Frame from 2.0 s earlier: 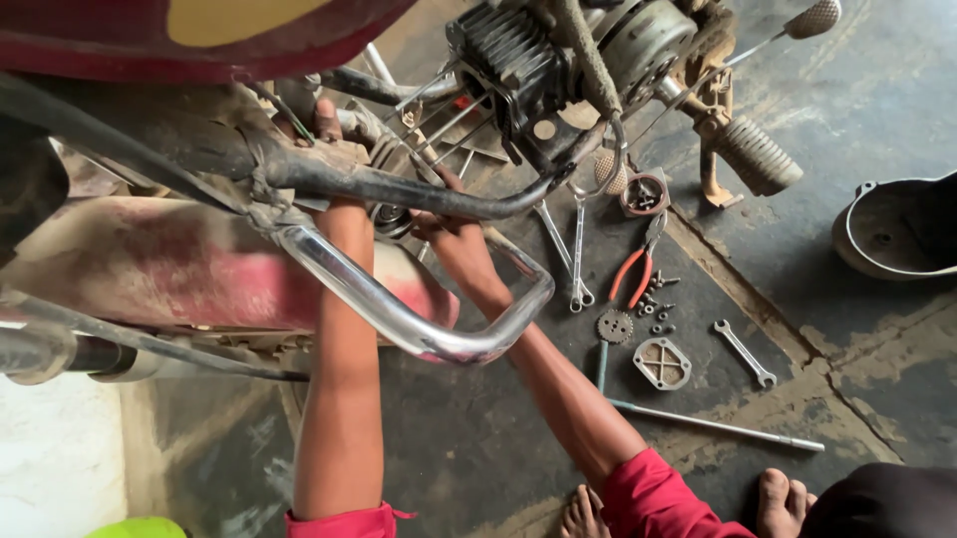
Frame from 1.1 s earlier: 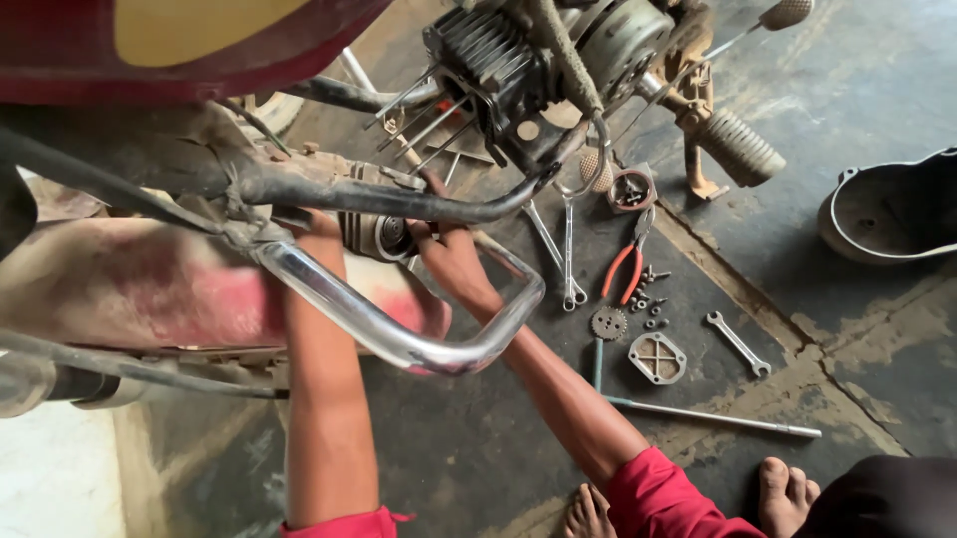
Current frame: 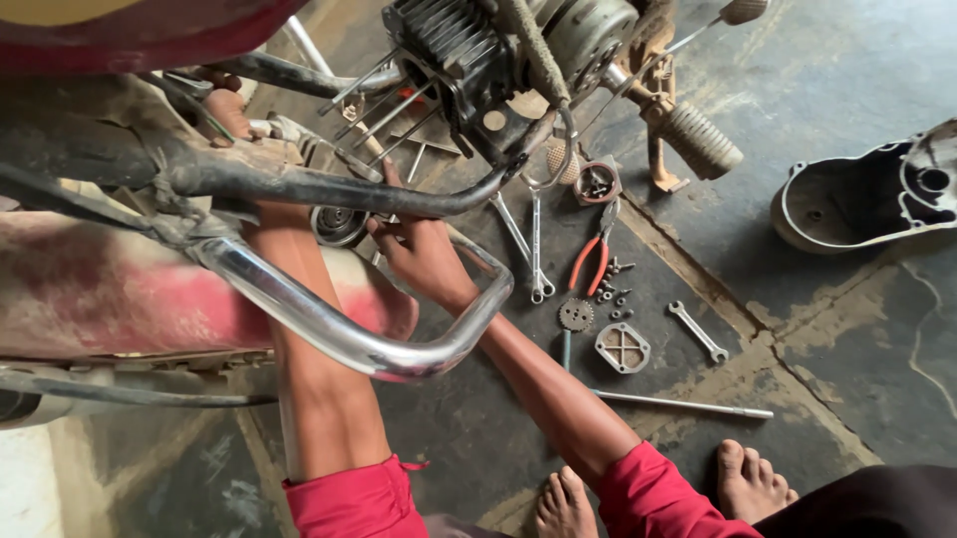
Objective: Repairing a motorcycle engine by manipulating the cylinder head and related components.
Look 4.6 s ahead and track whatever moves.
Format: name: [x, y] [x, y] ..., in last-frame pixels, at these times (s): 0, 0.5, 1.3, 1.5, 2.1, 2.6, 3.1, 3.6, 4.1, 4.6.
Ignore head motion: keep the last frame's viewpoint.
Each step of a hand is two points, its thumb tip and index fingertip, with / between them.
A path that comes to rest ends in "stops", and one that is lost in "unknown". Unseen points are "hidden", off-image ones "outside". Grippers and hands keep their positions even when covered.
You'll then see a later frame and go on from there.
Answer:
finned silver cylinder head with intake pipe: [332, 202] [328, 197] [340, 207] [339, 201] [354, 193] [405, 255] [453, 276] [498, 335] [595, 329] [769, 316]
left hand: [268, 180]/[261, 179] [273, 143]/[267, 151] [252, 225]/[253, 231] [244, 238]/[248, 242] [289, 148]/[297, 154] [315, 177]/[322, 180] [383, 203]/[375, 206] [437, 269]/[431, 266] [536, 265]/[530, 269] [736, 248]/[723, 244]
right hand: [374, 225]/[395, 157] [375, 238]/[377, 183] [375, 242]/[390, 184] [373, 248]/[390, 184] [377, 266]/[384, 218] [418, 306]/[414, 253] [461, 297]/[491, 243] [515, 339]/[521, 307] [605, 354]/[628, 308] [763, 353]/[797, 314]

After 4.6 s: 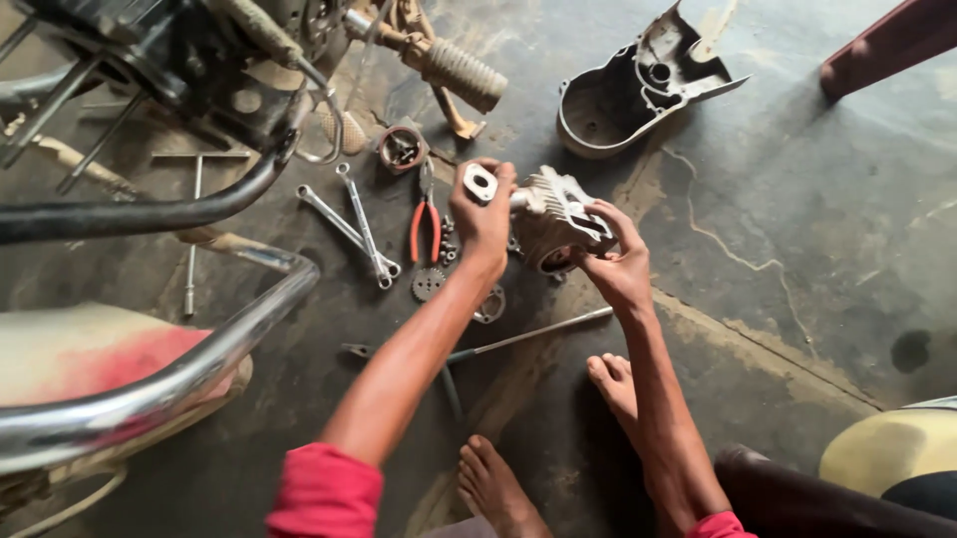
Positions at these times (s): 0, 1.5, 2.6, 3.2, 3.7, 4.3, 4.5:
finned silver cylinder head with intake pipe: [558, 220] [556, 223] [536, 218] stops
left hand: [509, 167]/[498, 168] [500, 198]/[497, 189] [514, 253]/[513, 242] [510, 255]/[517, 243] [535, 255]/[511, 238] [529, 252]/[518, 240] [529, 252]/[525, 246]
right hand: [568, 254]/[581, 210] [584, 223]/[564, 159] [539, 196]/[521, 164] [542, 193]/[528, 162] [539, 194]/[527, 164] stops

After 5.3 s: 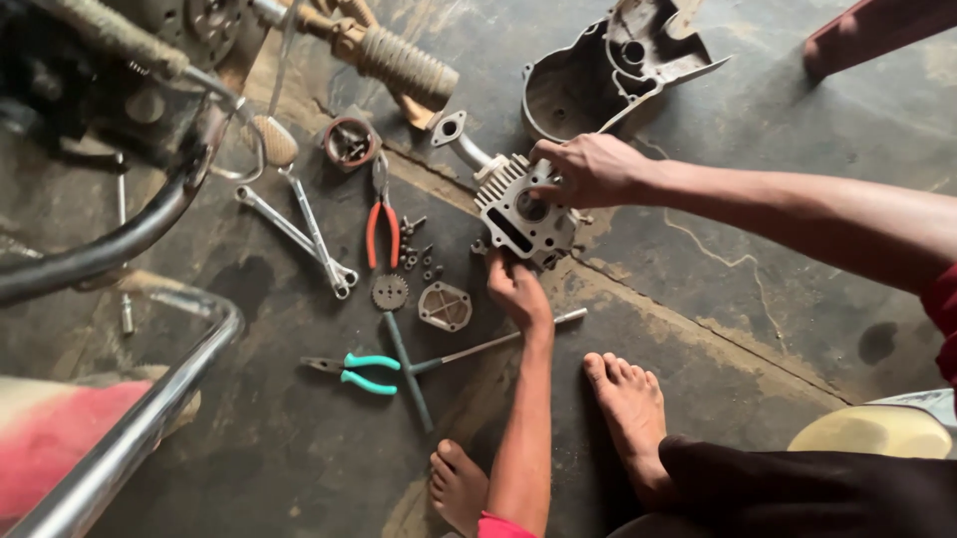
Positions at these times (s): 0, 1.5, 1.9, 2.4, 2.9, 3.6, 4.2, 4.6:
T-handle socket wrench: [486, 345] [486, 345] [486, 345] [486, 345] [486, 345] [487, 318] [531, 330] [520, 335]
left hand: [514, 260]/[508, 239] [439, 253]/[438, 241] [311, 353]/[302, 343] [395, 317]/[376, 309] [398, 320]/[380, 307] [388, 299]/[373, 293] [407, 280]/[402, 278] [427, 278]/[425, 281]
right hand: [532, 198]/[540, 160] [544, 226]/[518, 212] [512, 236]/[484, 226] [513, 288]/[487, 276] [508, 288]/[482, 277] [554, 330]/[526, 302] [608, 380]/[596, 345] [609, 375]/[603, 350]

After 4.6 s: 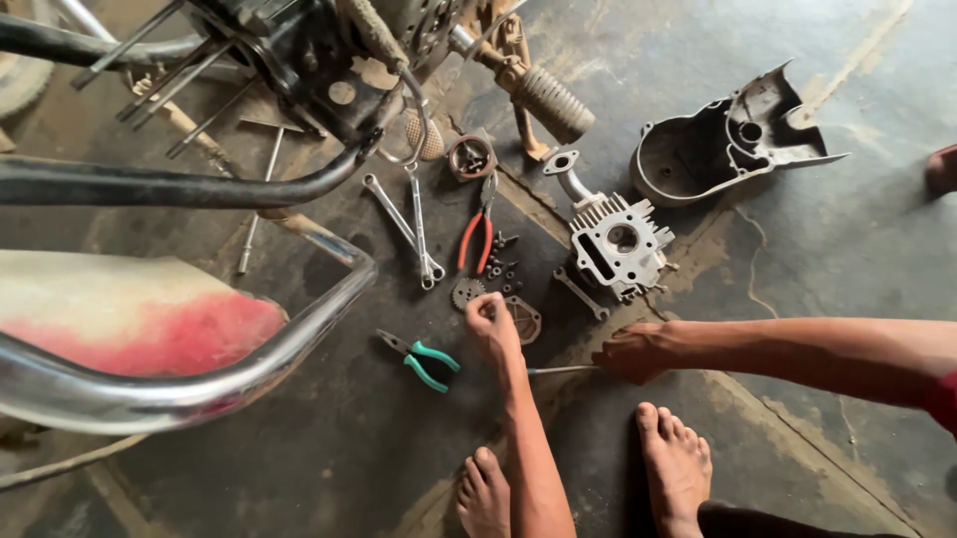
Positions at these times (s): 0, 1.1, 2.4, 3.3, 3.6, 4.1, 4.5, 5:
T-handle socket wrench: [576, 369] [598, 366] stops
short open-end spanner: [580, 293] [550, 282] hidden hidden hidden hidden hidden hidden
left hand: [502, 292]/[498, 295] [500, 300]/[499, 311] [473, 282]/[476, 281] [453, 93]/[397, 68] [464, 111]/[393, 68] [471, 94]/[394, 50] [445, 93]/[357, 60] [450, 95]/[363, 56]
right hand: [655, 435]/[654, 408] [586, 322]/[578, 311] [570, 329]/[546, 298] [394, 113]/[385, 95] [387, 132]/[382, 116] [388, 133]/[390, 116] [382, 127]/[388, 113] [388, 122]/[392, 112]

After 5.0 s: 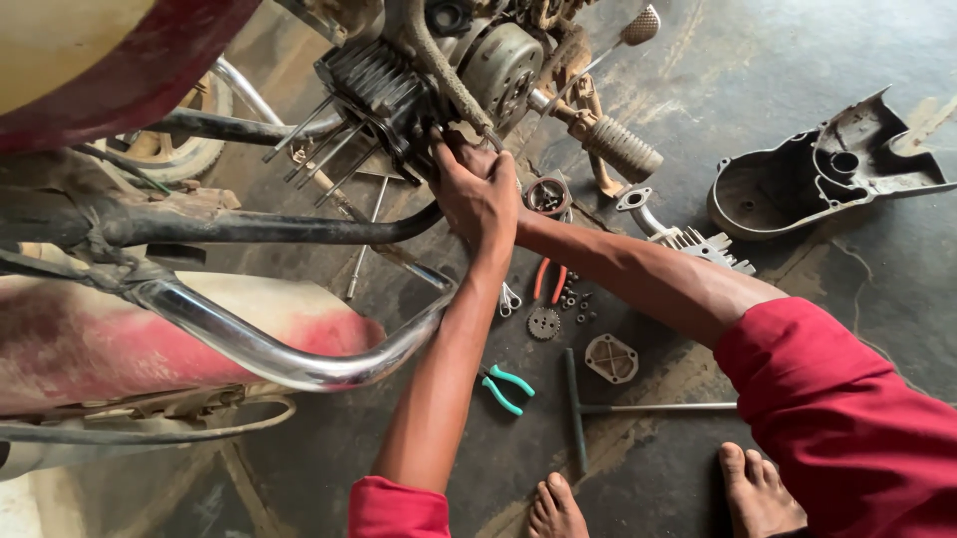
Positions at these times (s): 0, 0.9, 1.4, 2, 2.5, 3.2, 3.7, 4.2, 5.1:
left hand: [504, 153]/[431, 126] [506, 128]/[443, 130] [498, 123]/[449, 118] [493, 126]/[453, 134] [469, 107]/[493, 160] [449, 98]/[476, 164] [447, 100]/[472, 161] [446, 98]/[468, 157] [478, 122]/[423, 126]
right hand: [454, 175]/[457, 167] [463, 176]/[477, 160] [497, 201]/[492, 176] [490, 193]/[492, 175] [485, 143]/[485, 180] [476, 155]/[483, 184] [494, 198]/[474, 174] [494, 194]/[484, 174] [468, 174]/[459, 156]

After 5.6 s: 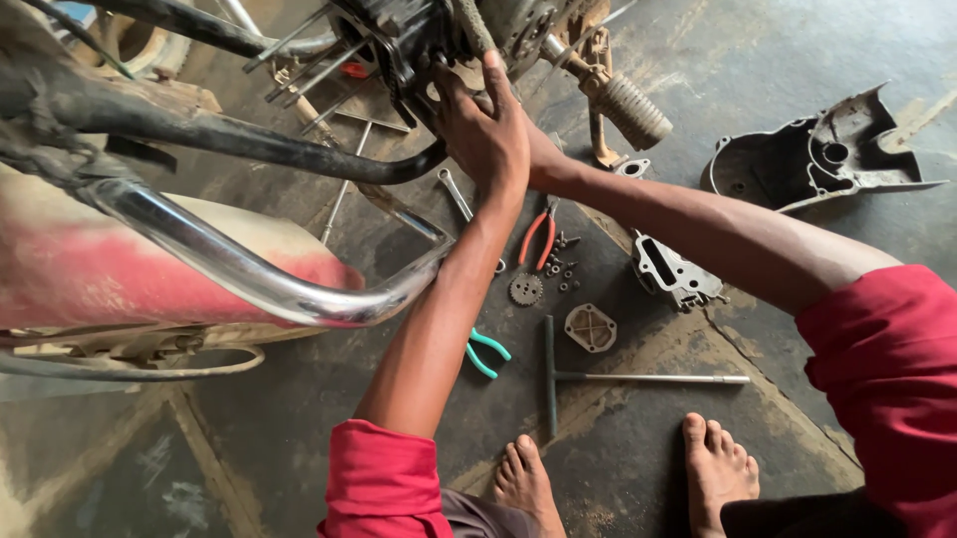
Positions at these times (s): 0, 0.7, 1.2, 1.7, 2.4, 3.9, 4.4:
left hand: [495, 61]/[436, 62] [491, 57]/[437, 56] [494, 63]/[443, 58] [497, 65]/[441, 65] [503, 61]/[441, 53] [507, 78]/[441, 56] [510, 83]/[438, 60]
right hand: [473, 139]/[485, 68] [472, 133]/[483, 67] [475, 153]/[477, 118] [481, 146]/[477, 114] [474, 134]/[469, 126] [478, 134]/[464, 112] [481, 137]/[474, 118]

